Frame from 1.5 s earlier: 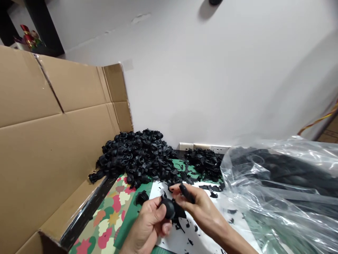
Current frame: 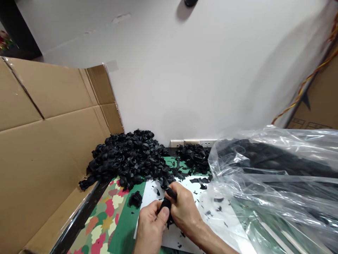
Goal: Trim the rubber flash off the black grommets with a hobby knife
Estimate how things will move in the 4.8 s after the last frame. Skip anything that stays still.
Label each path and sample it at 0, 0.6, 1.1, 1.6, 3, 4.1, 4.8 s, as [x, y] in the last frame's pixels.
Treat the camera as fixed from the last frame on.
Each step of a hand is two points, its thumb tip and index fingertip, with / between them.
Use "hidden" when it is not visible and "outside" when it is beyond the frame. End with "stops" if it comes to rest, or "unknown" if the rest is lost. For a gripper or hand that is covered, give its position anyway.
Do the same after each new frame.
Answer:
black ribbed rubber grommet: [165, 207] [166, 212] [169, 213] [166, 213] [156, 202] [166, 215] [158, 213]
black hobby knife: [172, 194] [190, 191] [181, 227] [195, 191] [180, 236] [203, 192] [197, 189]
left hand: [170, 206]/[171, 215] [164, 207]/[169, 214] [169, 207]/[173, 213] [164, 206]/[165, 201] [156, 193]/[158, 197] [160, 200]/[169, 213] [154, 198]/[159, 207]
right hand: [168, 195]/[172, 199] [180, 188]/[175, 188] [179, 208]/[171, 216] [184, 185]/[187, 200] [179, 219]/[175, 224] [189, 187]/[194, 199] [186, 185]/[184, 195]

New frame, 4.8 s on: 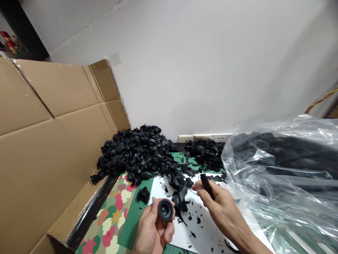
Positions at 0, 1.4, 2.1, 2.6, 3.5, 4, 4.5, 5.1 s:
black ribbed rubber grommet: [165, 210] [171, 208] [173, 210] [171, 211] [168, 212] [170, 212] [171, 213] [184, 235]
black hobby knife: [208, 188] [192, 201] [189, 204] [189, 201] [211, 178] [206, 192] [203, 199] [211, 211]
left hand: [160, 195]/[167, 203] [178, 216]/[170, 201] [176, 218]/[170, 202] [173, 213]/[174, 205] [171, 210]/[174, 207] [172, 212]/[175, 209] [174, 213]/[178, 210] [182, 227]/[185, 227]
right hand: [195, 182]/[193, 192] [179, 203]/[180, 214] [175, 208]/[183, 217] [174, 204]/[183, 216] [197, 182]/[189, 188] [185, 201]/[187, 199] [181, 205]/[184, 204] [194, 201]/[189, 204]

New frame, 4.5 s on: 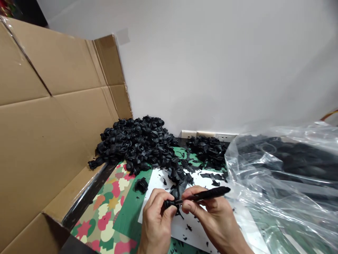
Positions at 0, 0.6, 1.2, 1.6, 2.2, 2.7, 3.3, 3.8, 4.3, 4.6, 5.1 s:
black ribbed rubber grommet: [170, 205] [181, 227] [166, 207] [167, 207] [168, 208] [169, 209] [169, 209] [171, 208] [177, 211] [171, 209] [170, 208]
black hobby knife: [205, 195] [214, 208] [209, 188] [209, 189] [209, 189] [206, 190] [207, 189] [208, 191] [222, 202] [215, 183] [212, 187]
left hand: [172, 205]/[177, 203] [179, 219]/[182, 219] [168, 207]/[169, 204] [169, 206]/[172, 204] [170, 204]/[174, 206] [173, 206]/[176, 208] [174, 207]/[177, 207] [175, 207]/[177, 206] [180, 213]/[180, 211] [174, 211]/[174, 205] [174, 208]/[174, 205]
right hand: [182, 199]/[184, 197] [196, 196]/[191, 199] [190, 191]/[189, 193] [189, 196]/[187, 196] [188, 194]/[186, 194] [185, 195]/[184, 196] [188, 192]/[187, 197] [185, 197]/[185, 198] [193, 196]/[192, 199] [195, 184]/[194, 188] [192, 193]/[190, 194]

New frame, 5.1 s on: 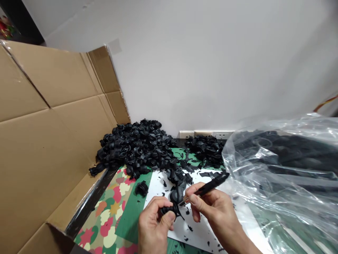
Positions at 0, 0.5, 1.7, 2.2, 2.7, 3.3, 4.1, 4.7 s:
black hobby knife: [207, 187] [205, 189] [208, 183] [202, 191] [202, 196] [199, 187] [184, 197] [188, 194]
left hand: [173, 210]/[173, 207] [172, 212]/[175, 211] [175, 210]/[173, 201] [175, 209]/[173, 207] [177, 209]/[174, 209] [172, 210]/[171, 206] [174, 212]/[171, 202] [174, 208]/[168, 202]
right hand: [188, 194]/[187, 195] [184, 194]/[185, 198] [189, 183]/[190, 191] [180, 196]/[181, 197] [178, 202]/[180, 202] [182, 194]/[184, 201] [171, 203]/[177, 211] [174, 201]/[182, 212]

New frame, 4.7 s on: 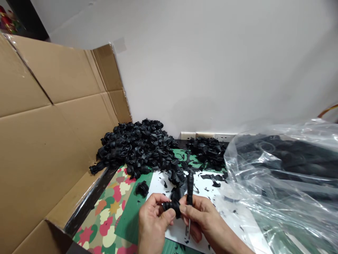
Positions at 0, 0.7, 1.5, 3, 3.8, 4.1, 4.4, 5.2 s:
black hobby knife: [190, 195] [194, 192] [195, 189] [194, 193] [192, 192] [191, 194] [212, 187] [205, 199]
left hand: [175, 209]/[169, 203] [169, 211]/[171, 210] [172, 206]/[167, 204] [175, 210]/[171, 196] [171, 208]/[171, 197] [171, 206]/[172, 201] [166, 207]/[168, 204] [173, 211]/[177, 212]
right hand: [176, 202]/[183, 213] [177, 201]/[180, 205] [183, 196]/[184, 204] [178, 199]/[182, 212] [179, 200]/[184, 212] [176, 201]/[183, 213] [193, 190]/[187, 191] [183, 203]/[181, 200]

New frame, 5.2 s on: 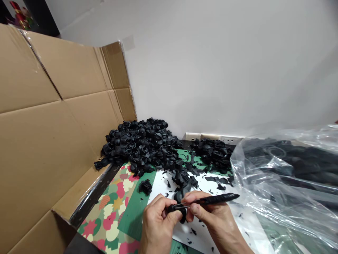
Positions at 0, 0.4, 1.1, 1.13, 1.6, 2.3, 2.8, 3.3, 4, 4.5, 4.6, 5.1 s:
black ribbed rubber grommet: [176, 210] [177, 214] [170, 213] [170, 213] [170, 208] [167, 205] [167, 210] [165, 215] [193, 235] [201, 245] [204, 243] [215, 247]
black hobby knife: [211, 200] [215, 209] [212, 191] [212, 191] [214, 188] [201, 191] [202, 193] [186, 202] [216, 226] [234, 240] [239, 237] [250, 247]
left hand: [177, 209]/[181, 211] [186, 215]/[186, 220] [170, 215]/[172, 212] [171, 214]/[172, 212] [176, 216]/[170, 201] [164, 200]/[174, 202] [162, 207]/[167, 195] [161, 206]/[167, 222] [185, 241]/[179, 210] [203, 252]/[200, 226] [205, 252]/[201, 227] [214, 242]/[208, 225]
right hand: [189, 203]/[186, 199] [189, 207]/[187, 211] [194, 193]/[191, 200] [194, 193]/[191, 200] [196, 192]/[193, 196] [192, 197]/[182, 198] [189, 197]/[185, 204] [173, 214]/[175, 212] [199, 232]/[205, 245] [217, 243]/outside [219, 240]/outside outside

